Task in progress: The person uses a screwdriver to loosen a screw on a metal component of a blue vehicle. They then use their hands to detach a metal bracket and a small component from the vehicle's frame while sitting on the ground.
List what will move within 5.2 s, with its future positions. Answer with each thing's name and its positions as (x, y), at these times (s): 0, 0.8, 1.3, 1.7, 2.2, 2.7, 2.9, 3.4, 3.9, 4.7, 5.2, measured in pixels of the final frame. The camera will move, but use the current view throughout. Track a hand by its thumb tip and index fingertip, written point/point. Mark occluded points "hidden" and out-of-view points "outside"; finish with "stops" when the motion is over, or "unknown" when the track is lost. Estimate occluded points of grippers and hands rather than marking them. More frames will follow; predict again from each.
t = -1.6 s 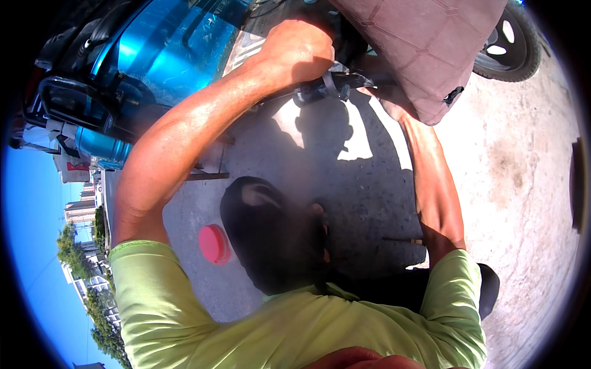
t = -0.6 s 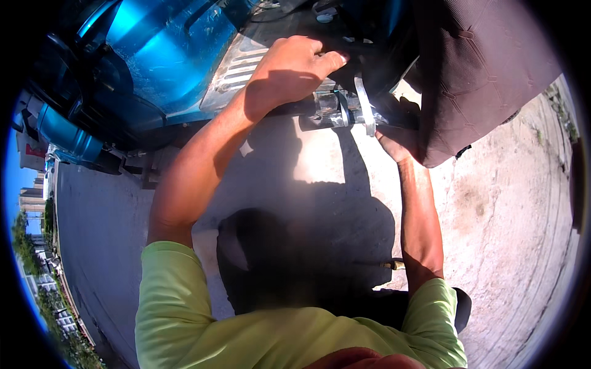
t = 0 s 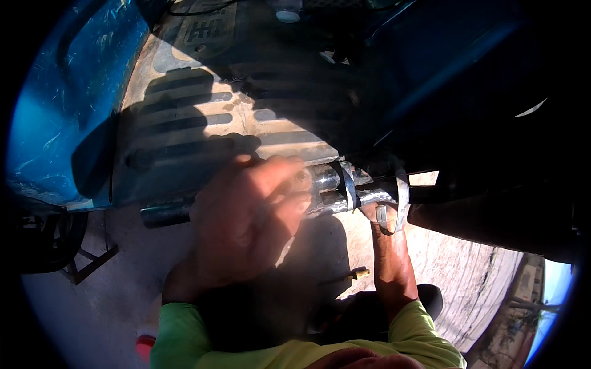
large metal hose clamp: (401, 196) (413, 210) (403, 188) (423, 182) (398, 186) (445, 174) (401, 193) (419, 192) (429, 184) (427, 175) (426, 180)
left hand: (286, 201)/(289, 165) (299, 237)/(291, 182) (297, 196)/(298, 163) (303, 189)/(300, 165) (302, 189)/(299, 166) (303, 187)/(298, 164) (306, 189)/(302, 165) (302, 188)/(298, 165) (299, 188)/(293, 161) (296, 211)/(303, 173) (278, 196)/(307, 172)
right hand: (383, 165)/(373, 160) (361, 225)/(345, 218) (389, 232)/(394, 196) (441, 205)/(423, 231) (412, 212)/(400, 226) (453, 191)/(443, 217) (406, 228)/(393, 235) (437, 215)/(418, 234) (440, 206)/(418, 222) (438, 190)/(416, 212) (436, 189)/(411, 214)

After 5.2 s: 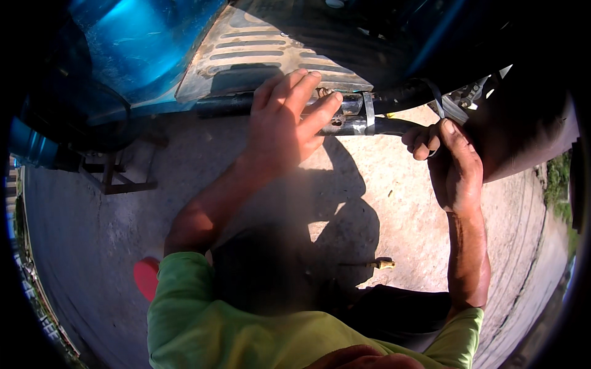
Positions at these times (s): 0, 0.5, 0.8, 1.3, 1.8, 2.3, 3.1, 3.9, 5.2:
large metal hose clamp: (440, 109) (434, 122) (438, 122) (377, 132) (371, 132) (372, 131) (369, 140) (367, 146) (360, 134)
yellow-handled screwdriver: (375, 264) (375, 264) (375, 264) (375, 264) (375, 264) (375, 264) (375, 264) (375, 264) (382, 228)
left hand: (315, 129)/(338, 99) (315, 128)/(338, 98) (315, 129)/(337, 97) (369, 115)/(365, 80) (367, 79)/(360, 83) (375, 76)/(372, 76) (368, 86)/(365, 85) (363, 95)/(365, 93) (367, 86)/(360, 80)
right hand: (451, 119)/(430, 145) (405, 166)/(410, 129) (418, 151)/(409, 128) (374, 166)/(385, 162) (448, 114)/(458, 108) (420, 83)/(419, 87) (414, 83)/(411, 80) (414, 77)/(411, 78) (387, 238)/(384, 231)

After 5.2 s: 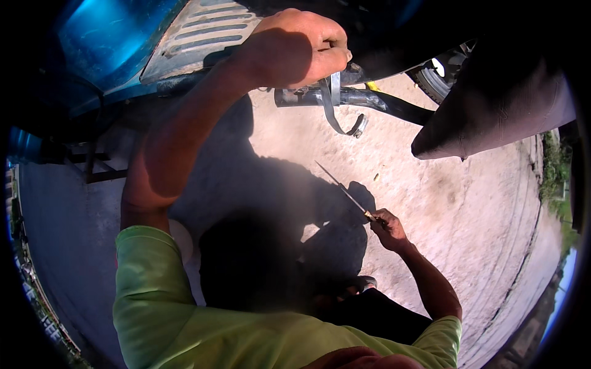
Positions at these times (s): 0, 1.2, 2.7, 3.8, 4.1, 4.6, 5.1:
large metal hose clamp: (331, 109) (348, 147) (344, 135) (348, 127) (342, 125) (353, 118) (349, 108)
left hand: (336, 55)/(330, 50) (341, 73)/(332, 70) (347, 61)/(343, 67) (341, 73)/(337, 65) (339, 67)/(331, 65) (352, 89)/(332, 73) (362, 135)/(355, 60)
right hand: (370, 225)/(368, 216) (420, 93)/(416, 81) (424, 79)/(421, 73) (427, 72)/(424, 71) (417, 62)/(415, 63) stops

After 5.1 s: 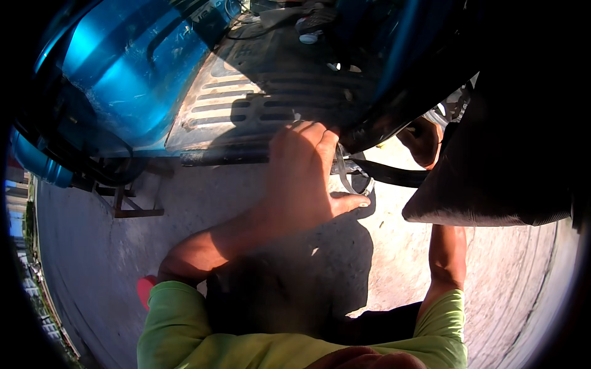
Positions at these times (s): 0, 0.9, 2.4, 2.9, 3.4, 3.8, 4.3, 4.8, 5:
large metal hose clamp: (344, 172) (358, 165) (350, 160) (343, 163) stops
yellow-handled screwdriver: hidden (406, 132) hidden hidden hidden hidden (387, 184) (357, 191) (374, 197)
left hand: (351, 198)/(340, 134) (364, 191)/(353, 132) (340, 176)/(345, 136) (329, 159)/(337, 129) (271, 209)/(281, 192) (271, 180)/(290, 181) (257, 138)/(296, 156) (274, 134)/(300, 168) (276, 141)/(297, 166)
right hand: (406, 117)/(408, 119) (405, 116)/(409, 123) (394, 119)/(402, 133) (399, 124)/(410, 138) (427, 134)/(437, 147) (452, 156)/(458, 167) (387, 185)/(399, 194) (358, 191)/(367, 206) (377, 199)/(381, 210)

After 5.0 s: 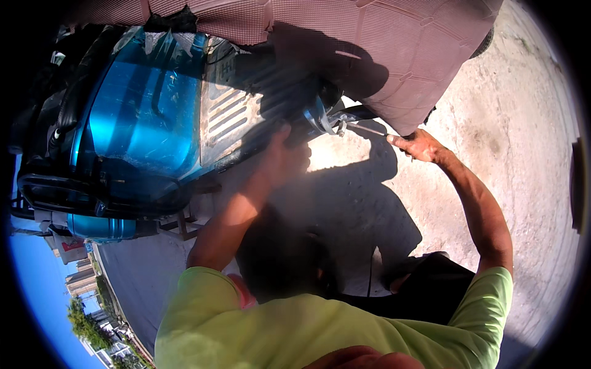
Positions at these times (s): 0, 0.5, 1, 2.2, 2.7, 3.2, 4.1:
yellow-handled screwdriver: (387, 137) (404, 162) (377, 118) (364, 117) (377, 123) (350, 163) (335, 170)
left hand: (281, 126)/(308, 138) (291, 124)/(311, 144) (299, 119)/(314, 132) (299, 125)/(301, 136) (296, 121)/(294, 134) (272, 118)/(283, 137) (264, 116)/(281, 143)
right hand: (387, 138)/(400, 147) (406, 128)/(399, 140) (392, 88)/(372, 87) (400, 78)/(378, 78) (389, 87)/(382, 90) (353, 178)/(351, 170) (339, 194)/(340, 178)

